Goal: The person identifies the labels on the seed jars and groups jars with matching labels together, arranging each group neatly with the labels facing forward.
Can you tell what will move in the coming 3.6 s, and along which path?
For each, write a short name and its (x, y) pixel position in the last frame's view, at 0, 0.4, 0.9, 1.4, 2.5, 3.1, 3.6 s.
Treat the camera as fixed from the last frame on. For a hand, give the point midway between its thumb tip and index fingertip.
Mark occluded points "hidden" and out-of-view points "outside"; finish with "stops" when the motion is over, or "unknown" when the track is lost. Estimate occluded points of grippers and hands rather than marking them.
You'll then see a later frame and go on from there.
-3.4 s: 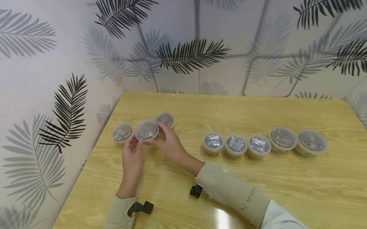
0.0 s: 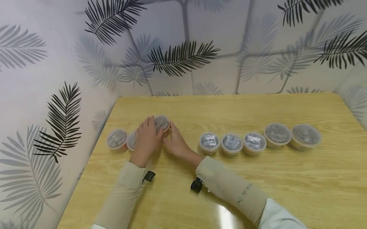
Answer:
small round seed jar with clear lid: (162, 125) (162, 124) (165, 122) (168, 127) (166, 136) (162, 139) (161, 141)
left hand: (162, 121) (164, 122) (165, 119) (167, 126) (164, 136) (161, 140) (161, 141)
right hand: (169, 127) (167, 126) (169, 123) (173, 126) (172, 135) (168, 138) (168, 139)

